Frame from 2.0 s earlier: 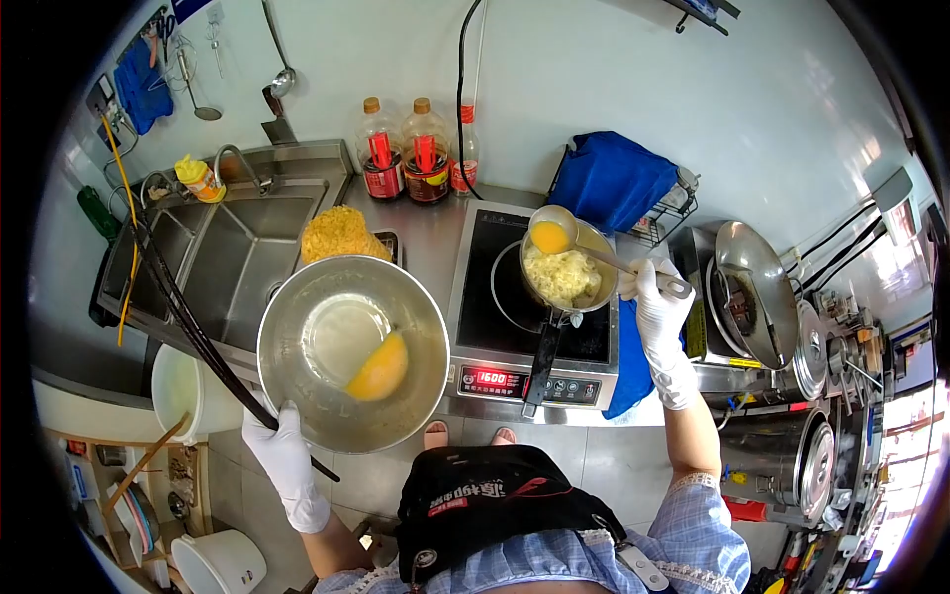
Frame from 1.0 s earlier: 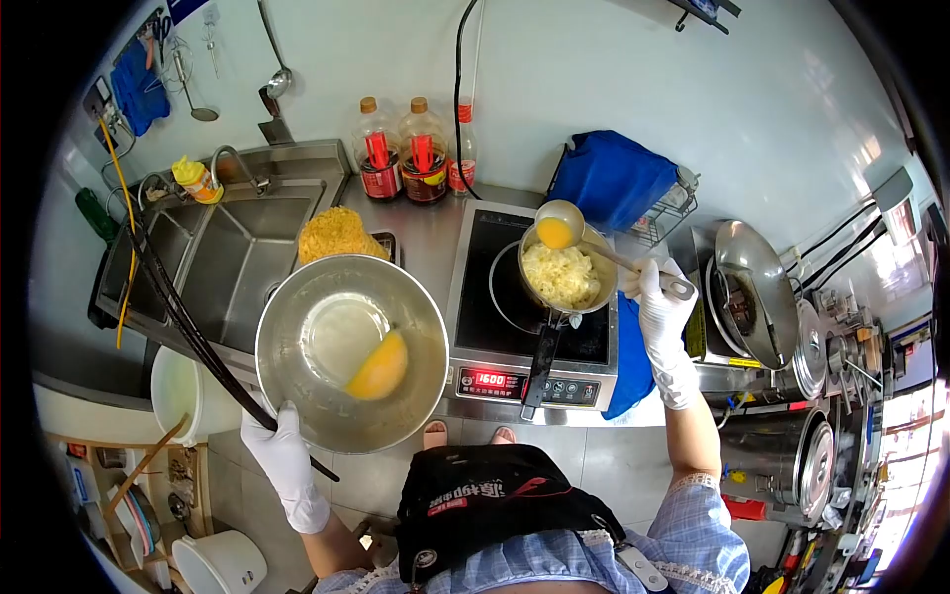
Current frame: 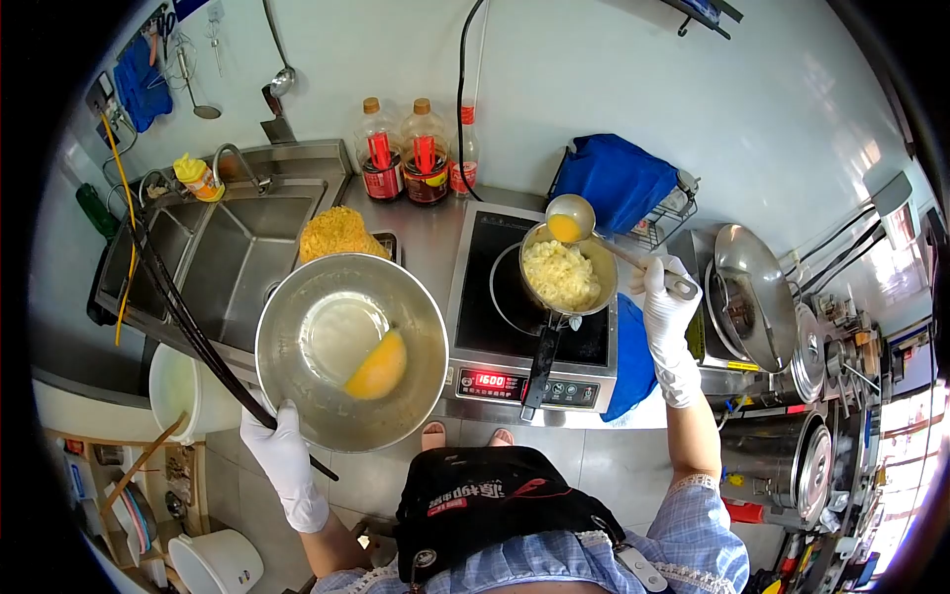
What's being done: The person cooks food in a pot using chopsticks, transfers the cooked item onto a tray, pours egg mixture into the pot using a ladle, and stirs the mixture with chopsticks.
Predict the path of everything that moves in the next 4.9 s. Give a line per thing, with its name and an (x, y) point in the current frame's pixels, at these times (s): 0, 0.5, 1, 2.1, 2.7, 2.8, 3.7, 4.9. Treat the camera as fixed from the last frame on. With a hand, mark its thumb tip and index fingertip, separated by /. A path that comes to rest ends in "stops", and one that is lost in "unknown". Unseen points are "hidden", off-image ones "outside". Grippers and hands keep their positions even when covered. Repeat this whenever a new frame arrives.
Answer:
right hand: (649, 260)/(641, 263) (654, 260)/(644, 266) (656, 260)/(649, 265) (655, 260)/(649, 264) (637, 258)/(635, 261) (638, 259)/(636, 261) (638, 257)/(637, 260) (631, 270)/(635, 272)

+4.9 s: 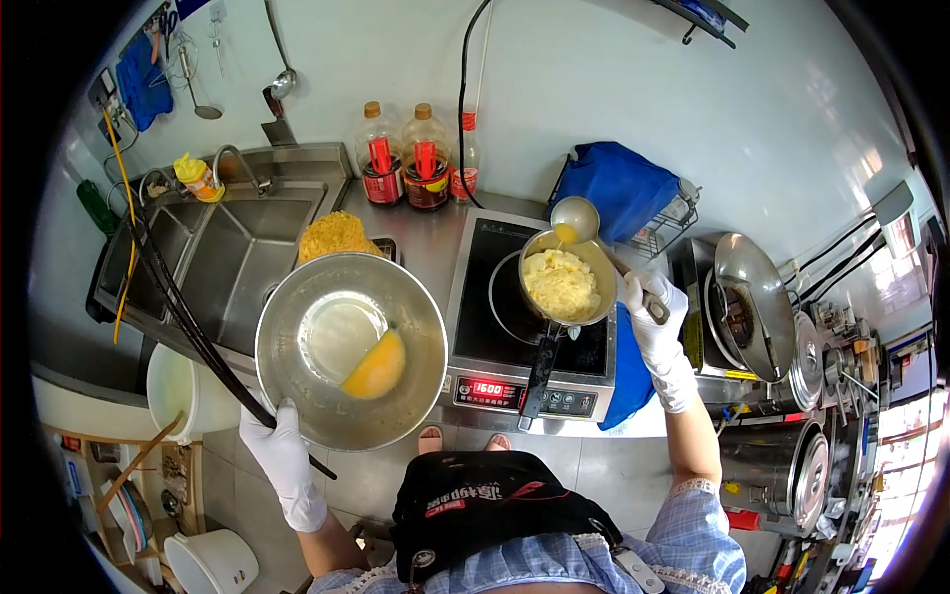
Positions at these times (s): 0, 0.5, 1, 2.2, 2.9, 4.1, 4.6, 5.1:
steel mixing bowl: (350, 350) (354, 348) (357, 347) (368, 343) (522, 300) (660, 351) stops
steel ladle: (610, 258) (610, 262) (608, 264) (599, 279) (718, 275) (653, 367) (648, 358) (648, 358)
long black chopsticks: (203, 347) (206, 343) (208, 341) (215, 337) (361, 255) (618, 348) (664, 403) (658, 342)
left hand: (285, 400)/(282, 396) (287, 398)/(285, 388) (288, 397)/(286, 384) (297, 394)/(289, 371) (431, 333)/(427, 321) (635, 359)/(626, 364) (671, 363)/(688, 379) (633, 386)/(641, 378)
right hand: (630, 283)/(634, 285) (626, 291)/(633, 293) (623, 297)/(631, 295) (608, 341)/(612, 326) (808, 336)/(794, 333) (699, 379)/(696, 378) (656, 445)/(677, 423) (698, 396)/(693, 384)

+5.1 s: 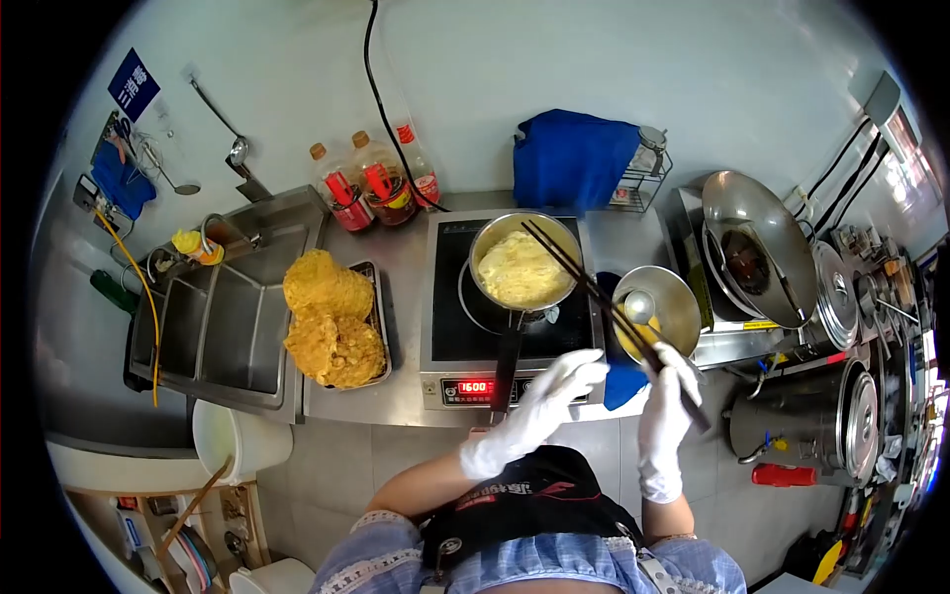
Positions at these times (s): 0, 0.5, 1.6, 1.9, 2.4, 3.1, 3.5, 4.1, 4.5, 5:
long black chopsticks: (612, 313) (595, 289) (588, 282) (591, 281) (603, 285) (603, 275) (599, 274) (579, 293) (575, 303) (570, 299)
left hand: (578, 370)/(598, 358) (388, 393)/(406, 391) (396, 383)/(411, 381) unknown
right hand: (671, 369)/(664, 354) (667, 298)/(657, 296) (647, 279)/(640, 277) (656, 276)/(647, 275) (667, 272)/(658, 275) (659, 269)/(651, 269) (663, 269)/(653, 270) (610, 332)/(609, 320) (593, 341)/(593, 326) (609, 327)/(605, 313)

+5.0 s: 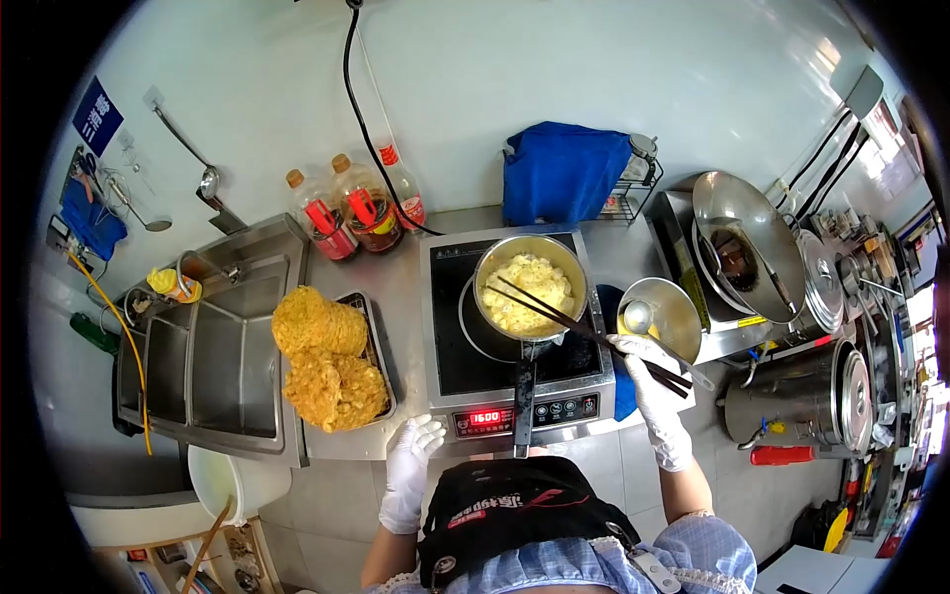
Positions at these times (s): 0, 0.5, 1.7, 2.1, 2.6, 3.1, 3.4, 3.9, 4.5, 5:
long black chopsticks: (591, 333) (623, 347) (641, 335) (637, 310) (601, 292) (605, 252) (604, 235) (616, 359) (545, 349) (608, 323)
fluffy fried egg patty: (528, 294) (527, 294) (514, 294) (504, 291) (522, 292) stops
left hand: (408, 422)/(425, 419) (408, 422)/(425, 421) (406, 422)/(422, 420) (400, 420)/(416, 418) (407, 414)/(423, 412) (408, 426)/(424, 424) (413, 433)/(429, 430) (436, 424)/(455, 423) (438, 426)/(457, 426) (509, 411)/(520, 411)
right hand: (631, 358)/(627, 345) (648, 383)/(646, 369) (655, 336)/(657, 330) (668, 295)/(660, 299) (667, 265)/(652, 273) (642, 201)/(637, 213) (635, 176)/(629, 191) (634, 394)/(633, 377) (536, 400)/(543, 374) (648, 363)/(652, 345)

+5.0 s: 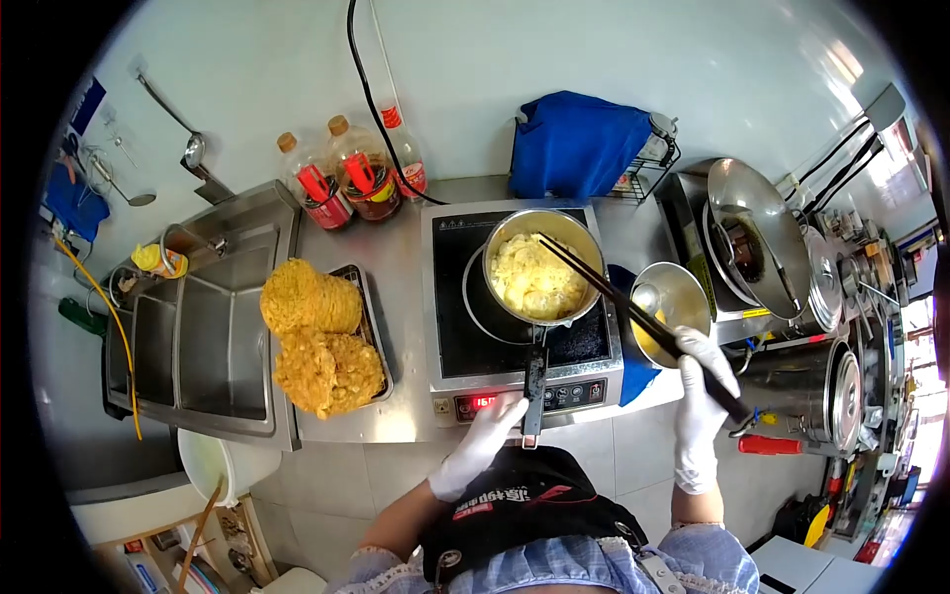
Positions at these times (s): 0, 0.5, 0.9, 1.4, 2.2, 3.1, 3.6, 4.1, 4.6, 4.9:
long black chopsticks: (638, 316) (658, 360) (668, 392) (605, 395) (645, 363) (701, 328) (671, 309) (674, 299) (680, 292) (665, 297)
steel saucepan with black handle: (543, 267) (544, 272) (546, 282) (547, 287) (545, 283) (540, 271) stops
fluffy fried egg patty: (539, 275) (539, 275) (539, 275) (537, 296) (525, 297) (537, 292) (541, 277) (540, 263) (535, 259) (532, 256)
left hand: (519, 400)/(530, 399) (553, 390)/(551, 406) (549, 401)/(546, 412) (544, 402)/(542, 414) (550, 403)/(547, 412) (544, 395)/(551, 401) (487, 418)/(497, 418) (483, 411)/(495, 414) stops
right hand: (677, 362)/(683, 343) (693, 404)/(700, 386) (689, 435)/(699, 411) (608, 443)/(610, 423) (672, 367)/(664, 358) (746, 329)/(735, 314) (709, 305)/(701, 298) (725, 294)/(718, 288) (724, 290)/(720, 282) (698, 300)/(694, 287)

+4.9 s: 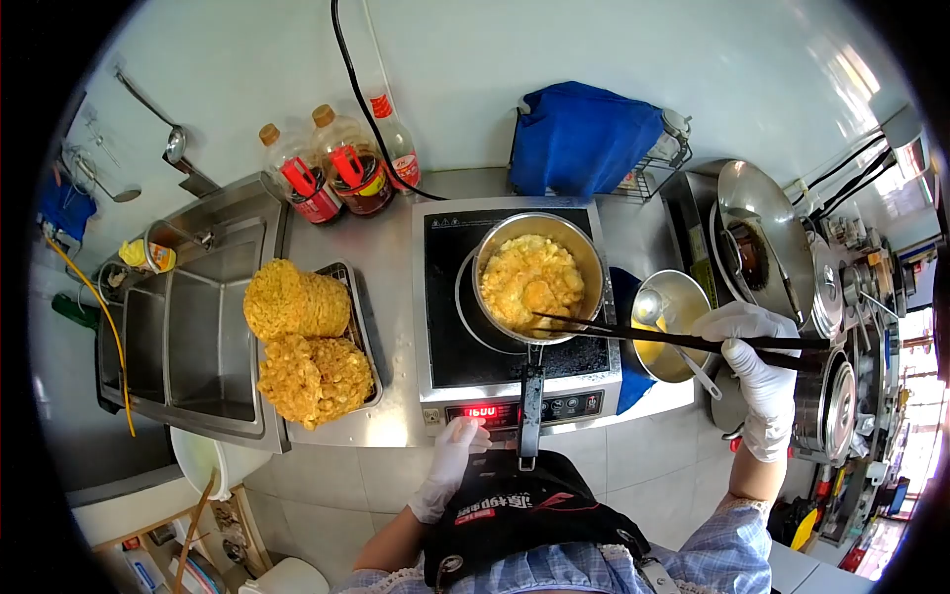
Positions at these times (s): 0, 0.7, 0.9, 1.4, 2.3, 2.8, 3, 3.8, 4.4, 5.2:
long black chopsticks: (680, 339) (696, 313) (681, 317) (697, 310) (680, 337) (679, 327) (682, 321) (657, 351) (668, 354) (657, 334)
right hand: (716, 347)/(711, 328) (751, 314)/(742, 305) (721, 335)/(717, 315) (750, 316)/(745, 306) (700, 339)/(703, 329) (697, 328)/(699, 312) (696, 327)/(694, 311) (669, 367)/(676, 350) (685, 374)/(689, 359) (686, 353)/(687, 341)

